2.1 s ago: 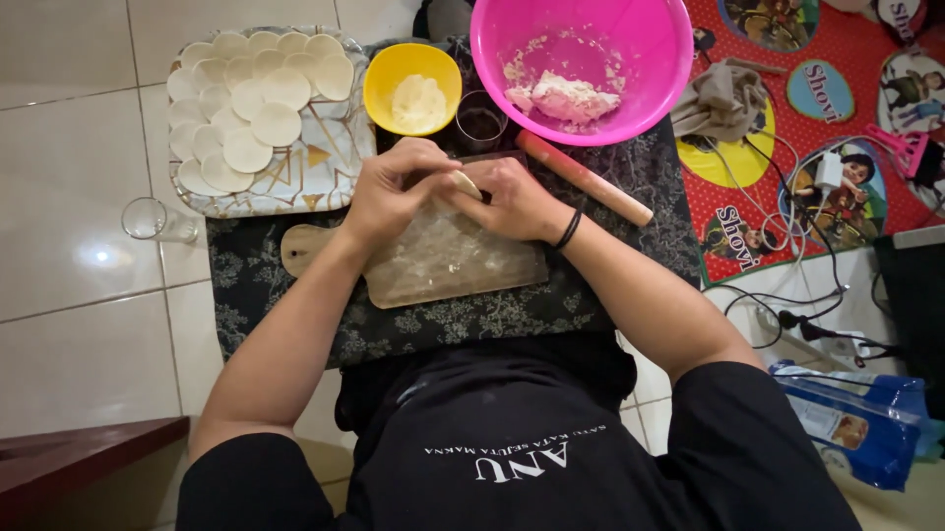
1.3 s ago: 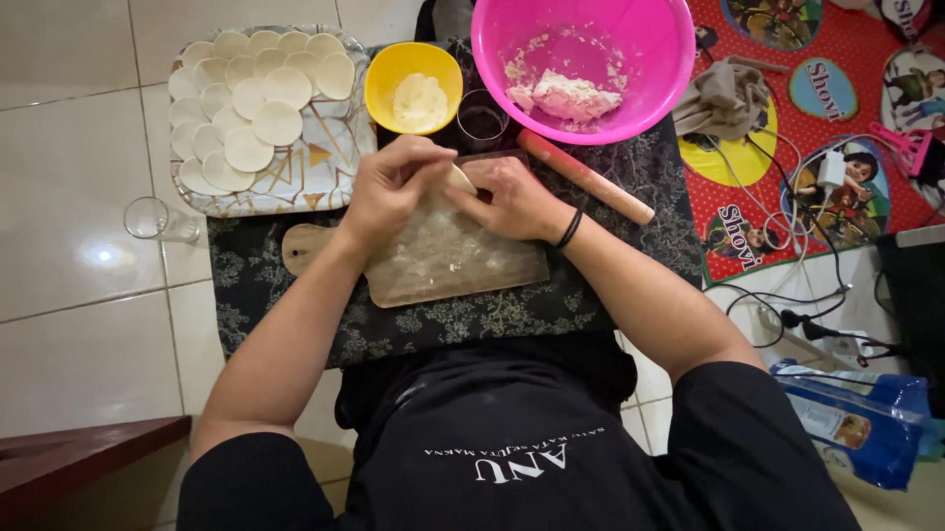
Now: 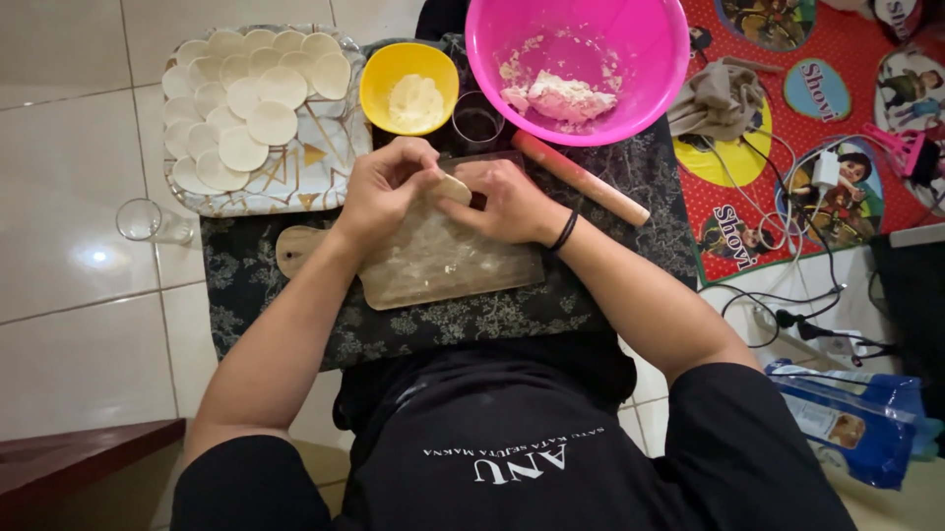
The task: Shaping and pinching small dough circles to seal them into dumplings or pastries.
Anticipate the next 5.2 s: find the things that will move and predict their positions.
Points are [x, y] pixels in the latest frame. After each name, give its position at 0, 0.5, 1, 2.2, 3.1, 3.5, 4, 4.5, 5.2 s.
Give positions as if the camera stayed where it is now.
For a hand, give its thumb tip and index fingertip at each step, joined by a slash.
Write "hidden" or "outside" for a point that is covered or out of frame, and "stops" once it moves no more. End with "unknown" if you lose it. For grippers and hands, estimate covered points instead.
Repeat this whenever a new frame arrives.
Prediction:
right hand: [438, 207]/[465, 211] [436, 203]/[464, 209] [438, 205]/[468, 211] [439, 205]/[468, 212] [441, 198]/[466, 215] [440, 200]/[469, 213] [441, 204]/[468, 215] [442, 203]/[464, 211] [447, 187]/[470, 213]

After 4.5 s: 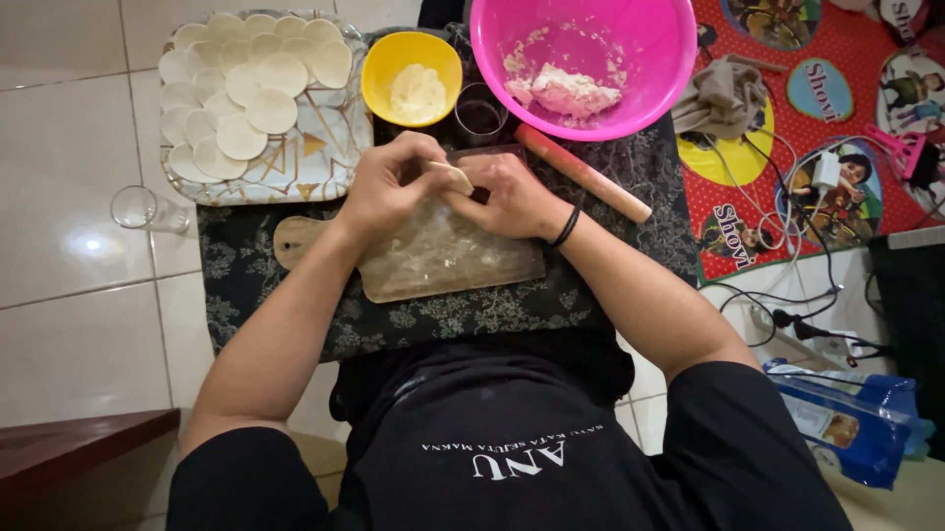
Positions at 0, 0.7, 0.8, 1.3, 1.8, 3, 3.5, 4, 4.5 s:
left hand: [456, 177]/[445, 171] [443, 160]/[439, 164] [442, 157]/[440, 164] [457, 171]/[450, 170] [444, 181]/[434, 180] [435, 157]/[435, 164] [460, 165]/[457, 165] [465, 168]/[464, 167] [461, 157]/[459, 157]
right hand: [444, 197]/[466, 206] [449, 180]/[471, 207] [451, 175]/[471, 205] [445, 192]/[466, 204] [446, 203]/[463, 210] [453, 172]/[466, 193] [455, 177]/[483, 197] [451, 187]/[472, 201] [447, 187]/[469, 192]

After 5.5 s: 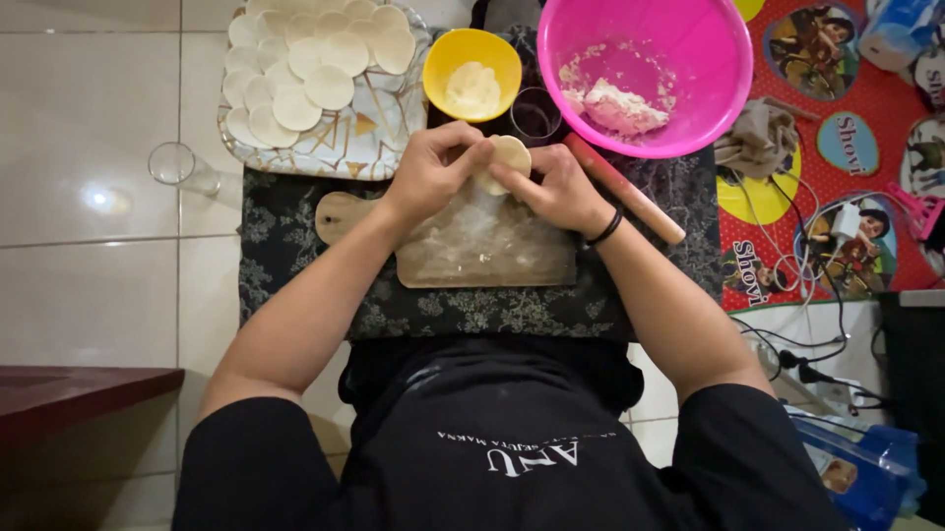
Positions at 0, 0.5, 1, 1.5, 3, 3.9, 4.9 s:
left hand: [496, 150]/[492, 162] [496, 160]/[487, 154] [503, 160]/[500, 152] [503, 165]/[498, 164] [506, 173]/[498, 157] [500, 163]/[491, 149] [507, 162]/[501, 146]
right hand: [495, 174]/[519, 201] [490, 191]/[509, 198] [487, 192]/[508, 202] [490, 185]/[511, 203] [483, 194]/[499, 201] [481, 188]/[502, 198] [490, 182]/[504, 201]

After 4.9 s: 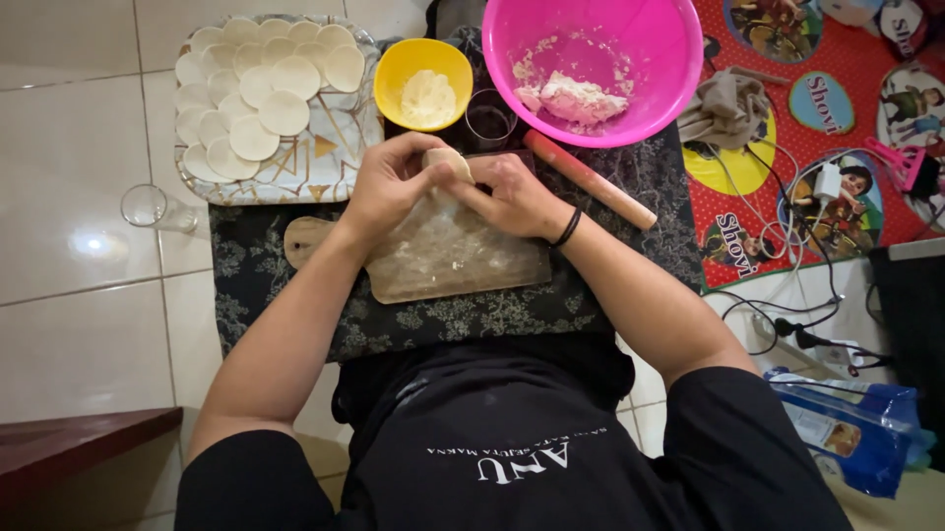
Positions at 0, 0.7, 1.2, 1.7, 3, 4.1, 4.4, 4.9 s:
small pale dough circle: [447, 165] [449, 172] [454, 172] [448, 170] [451, 163] [451, 182] [452, 191] [455, 190]
left hand: [464, 167]/[458, 152] [465, 170]/[451, 163] [470, 178]/[462, 154] [461, 169]/[452, 157] [440, 151]/[440, 154] [459, 163]/[461, 169] [461, 167]/[463, 172] [458, 171]/[456, 172]
right hand: [446, 189]/[463, 207] [446, 194]/[462, 206] [449, 195]/[469, 207] [443, 194]/[464, 203] [451, 184]/[466, 217] [455, 179]/[488, 213] [457, 174]/[487, 210] [453, 169]/[482, 207]

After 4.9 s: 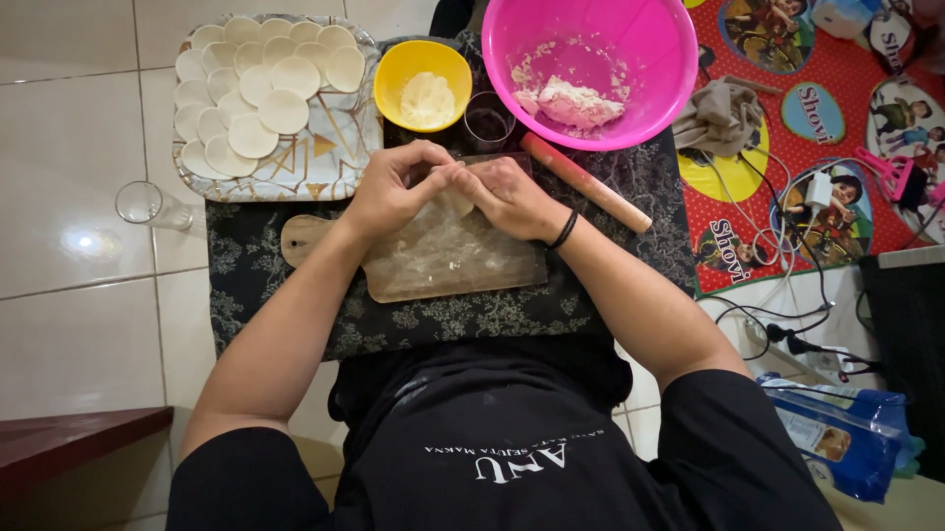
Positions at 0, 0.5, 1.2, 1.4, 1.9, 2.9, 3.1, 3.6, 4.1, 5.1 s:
small pale dough circle: [455, 192] [456, 187] [457, 175] stops
left hand: [458, 173]/[456, 174] [457, 165]/[453, 170] [455, 160]/[453, 167] [460, 166]/[457, 164] [458, 173]/[455, 167] [466, 178]/[458, 160] [463, 176]/[451, 156] [464, 180]/[453, 150] stops
right hand: [455, 171]/[482, 209] [452, 172]/[484, 210] [442, 187]/[470, 209] [442, 197]/[473, 206] [441, 207]/[452, 207] [440, 204]/[453, 208] [439, 203]/[454, 209] [444, 198]/[462, 209] [443, 199]/[461, 211] [448, 193]/[472, 209]

